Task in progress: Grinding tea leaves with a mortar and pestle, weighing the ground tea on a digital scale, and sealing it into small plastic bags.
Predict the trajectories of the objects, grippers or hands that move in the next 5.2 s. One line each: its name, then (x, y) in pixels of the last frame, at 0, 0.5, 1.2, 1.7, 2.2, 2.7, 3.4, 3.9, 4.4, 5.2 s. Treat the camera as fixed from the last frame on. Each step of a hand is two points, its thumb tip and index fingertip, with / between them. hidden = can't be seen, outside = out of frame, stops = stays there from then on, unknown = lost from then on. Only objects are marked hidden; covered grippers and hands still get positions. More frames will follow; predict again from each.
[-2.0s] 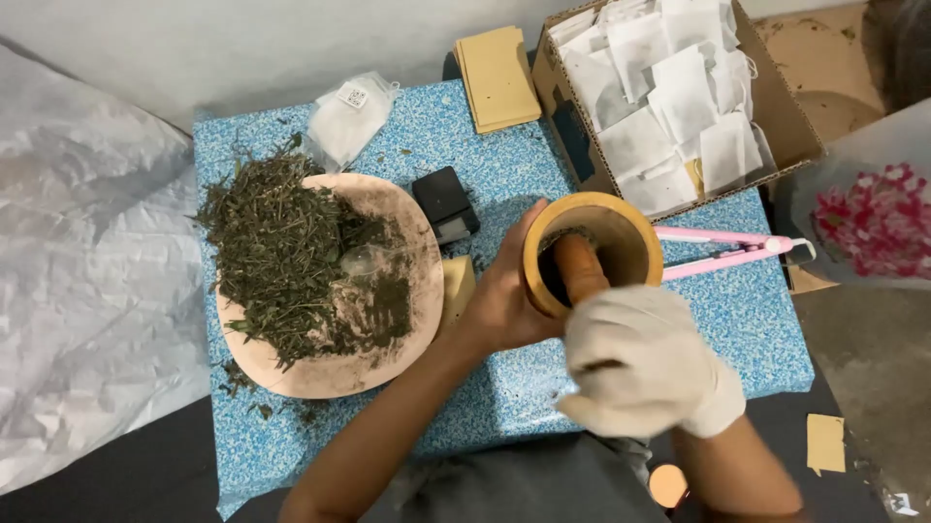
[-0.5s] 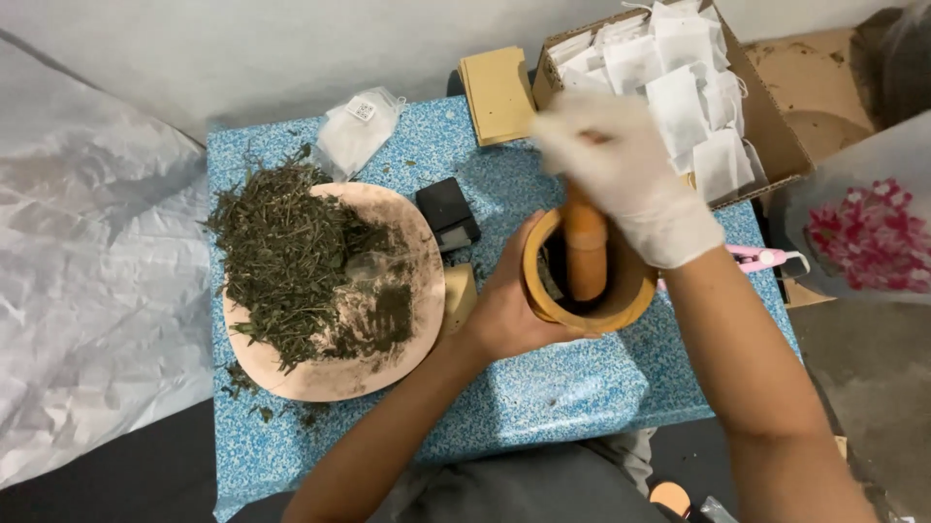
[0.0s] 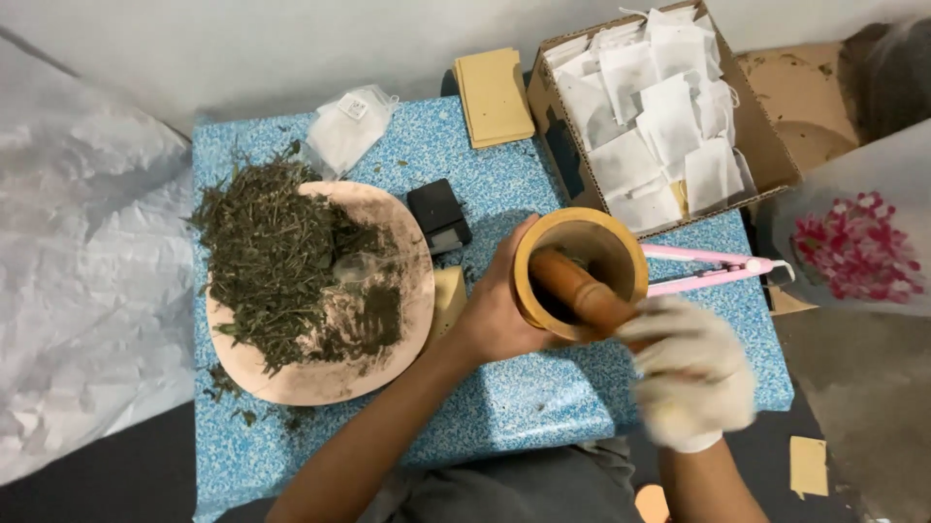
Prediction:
wooden pestle: (604, 307) (552, 240) (582, 309) (550, 243) (628, 264) (570, 301) (611, 246) (575, 317) (537, 249) (627, 276)
left hand: (581, 340)/(540, 217) (581, 341)/(539, 219) (577, 345)/(523, 213) (589, 333)/(532, 213) (582, 342)/(537, 221) (571, 336)/(530, 220) (579, 342)/(526, 220) (570, 349)/(524, 229) (574, 340)/(528, 234) (581, 341)/(528, 223)
right hand: (655, 364)/(645, 377) (470, 180)/(524, 208) (558, 411)/(587, 411) (490, 163)/(521, 206) (761, 215)/(733, 240) (549, 399)/(552, 388) (702, 146)/(694, 188) (560, 424)/(584, 422) (447, 200)/(482, 236) (801, 236)/(745, 275)

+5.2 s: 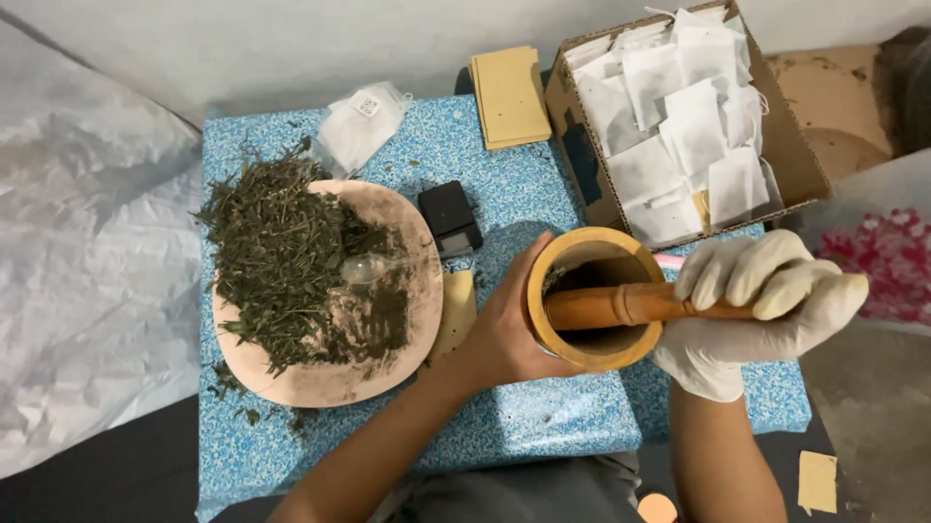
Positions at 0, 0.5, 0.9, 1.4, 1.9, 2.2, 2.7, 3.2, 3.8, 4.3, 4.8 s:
wooden mortar: (596, 298) (600, 298) (595, 299) (594, 321) (595, 310) (610, 318) (580, 285) (579, 279) (577, 291) (570, 282) (575, 282)
wooden pestle: (647, 304) (650, 326) (629, 361) (715, 427) (703, 407) (680, 376) (659, 286) (646, 283) (569, 251) (624, 308) (616, 268)
left hand: (594, 362)/(544, 240) (595, 360)/(548, 244) (598, 361)/(542, 252) (592, 355)/(573, 311) (596, 360)/(595, 276) (617, 377)/(564, 267) (602, 344)/(539, 247) (605, 338)/(525, 234) (602, 341)/(527, 240) (602, 344)/(525, 236) (590, 342)/(522, 233)
right hand: (841, 277)/(775, 311) (825, 389)/(755, 383) (584, 387)/(624, 350) (678, 483)/(729, 455) (653, 446)/(689, 373) (640, 421)/(668, 375) (631, 312)/(655, 272) (671, 301)/(710, 227) (541, 140)/(542, 179) (638, 313)/(624, 320) (721, 189)/(718, 227)

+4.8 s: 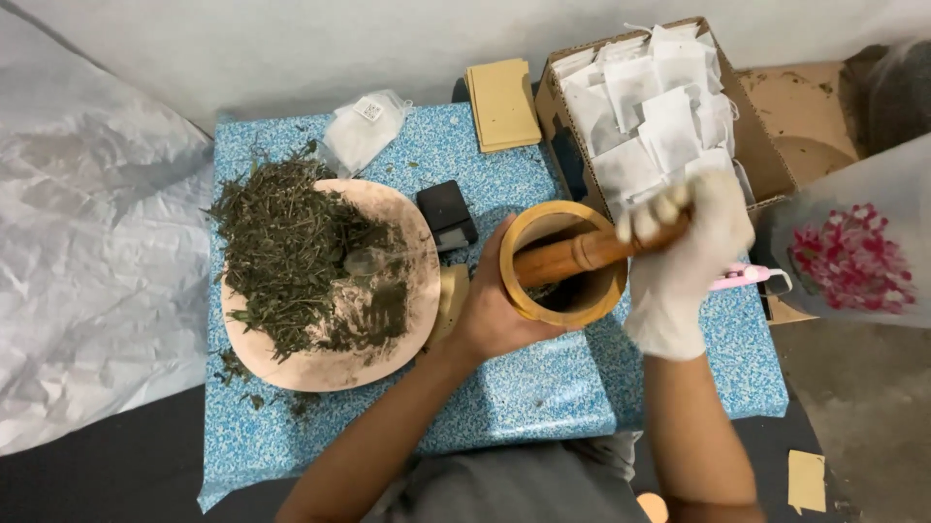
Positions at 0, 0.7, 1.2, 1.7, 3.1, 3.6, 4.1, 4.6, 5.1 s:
wooden mortar: (563, 264) (566, 257) (569, 251) (577, 247) (575, 248) (566, 260) (564, 260) (574, 248) (574, 265)
wooden pestle: (599, 248) (560, 270) (610, 241) (520, 261) (534, 279) (607, 278) (577, 221) (518, 266) (623, 287)
left hand: (578, 323)/(513, 218) (542, 299)/(511, 221) (581, 319)/(517, 208) (501, 267)/(538, 269) (512, 267)/(499, 260) (579, 322)/(511, 201) (572, 323)/(519, 208) (538, 299)/(546, 294) (596, 318)/(526, 198)
right hand: (692, 173)/(690, 208) (490, 316)/(518, 339) (703, 195)/(704, 232) (450, 249)/(477, 261) (457, 282)/(483, 282) (665, 298)/(649, 308) (610, 120)/(602, 141) (454, 249)/(477, 246) (662, 292)/(680, 300)

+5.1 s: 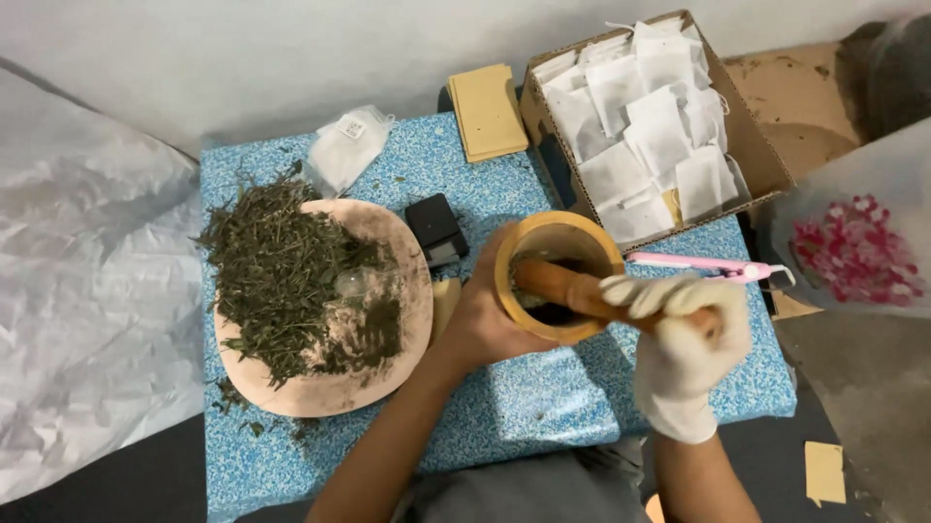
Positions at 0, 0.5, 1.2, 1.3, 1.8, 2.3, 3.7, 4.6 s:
wooden mortar: (559, 276) (544, 278) (553, 277) (553, 274) (551, 273) (559, 259) (548, 258) (542, 274)
wooden pestle: (608, 298) (534, 235) (579, 311) (585, 302) (570, 244) (503, 304) (525, 278) (535, 227)
left hand: (584, 328)/(506, 211) (559, 337)/(494, 227) (560, 340)/(507, 231) (565, 336)/(511, 227) (558, 338)/(507, 222) (516, 270)/(508, 245) (531, 309)/(506, 229) (550, 338)/(499, 223)
right hand: (647, 301)/(666, 309) (508, 142)/(517, 158) (616, 361)/(618, 359) (651, 337)/(645, 344) (639, 145)/(630, 160) (492, 250)/(459, 275) (444, 315)/(468, 330) (533, 133)/(531, 154)

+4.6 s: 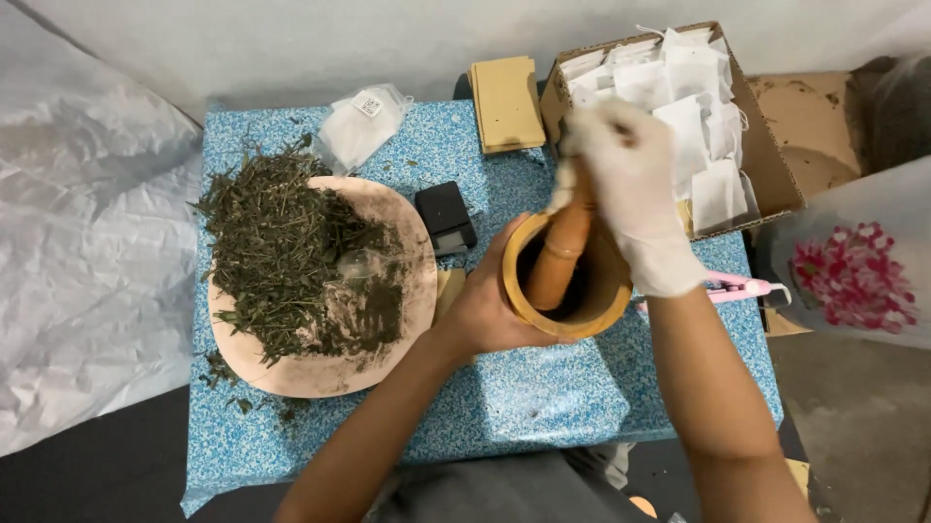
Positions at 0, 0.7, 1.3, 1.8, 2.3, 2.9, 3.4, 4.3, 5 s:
wooden mortar: (567, 276) (576, 276) (578, 278) (574, 270) (581, 280) (573, 286) (576, 274) (570, 291) (559, 295)
wooden pestle: (570, 228) (579, 311) (592, 243) (539, 307) (626, 307) (554, 250) (586, 313) (544, 260) (652, 358)
left hand: (568, 342)/(529, 220) (561, 337)/(535, 222) (574, 343)/(540, 222) (544, 330)/(523, 233) (578, 350)/(532, 217) (569, 351)/(543, 227) (564, 348)/(537, 225) (556, 348)/(536, 238) (576, 324)/(575, 281)
right hand: (580, 131)/(575, 153) (547, 369)/(549, 369) (644, 144)/(637, 161) (480, 293)/(501, 321) (703, 328)/(664, 355) (506, 167)/(514, 177) (580, 387)/(593, 380) (496, 197)/(504, 189) (665, 420)/(690, 357)

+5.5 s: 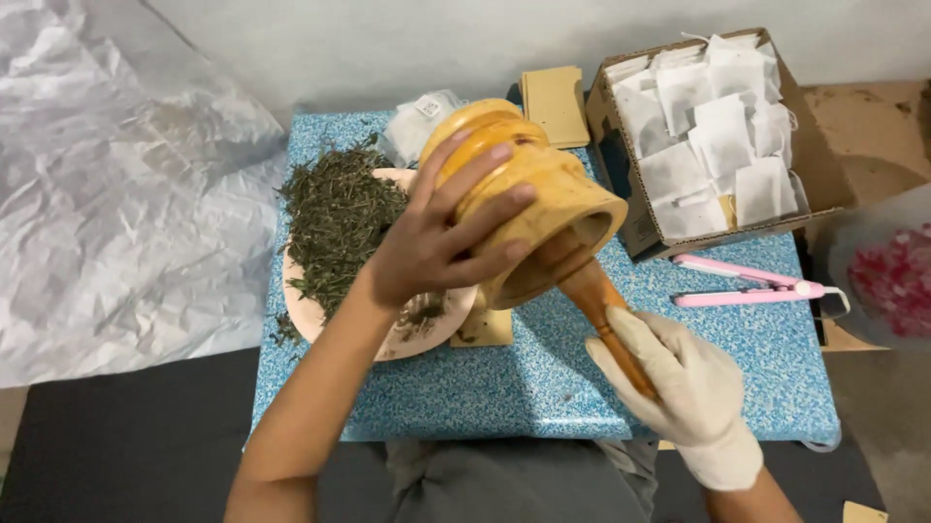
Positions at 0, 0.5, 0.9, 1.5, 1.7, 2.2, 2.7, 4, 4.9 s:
wooden mortar: (524, 200) (501, 191) (478, 210) (387, 230) (389, 232) (402, 239) (399, 234) (576, 244) (564, 197)
wooden pestle: (599, 302) (580, 287) (554, 288) (534, 295) (524, 308) (515, 320) (514, 326) (644, 295) (625, 206)
left hand: (535, 222)/(534, 246) (513, 217)/(517, 213) (498, 236)/(481, 203) (403, 251)/(444, 241) (399, 254)/(457, 248) (409, 258)/(473, 260) (414, 251)/(479, 254) (605, 300)/(513, 215) (552, 245)/(481, 176)
right hand: (600, 343)/(623, 304) (589, 338)/(616, 299) (568, 332)/(589, 297) (563, 341)/(573, 307) (552, 351)/(561, 316) (542, 361)/(548, 329) (538, 361)/(546, 333) (671, 341)/(714, 304) (642, 213)/(671, 194)

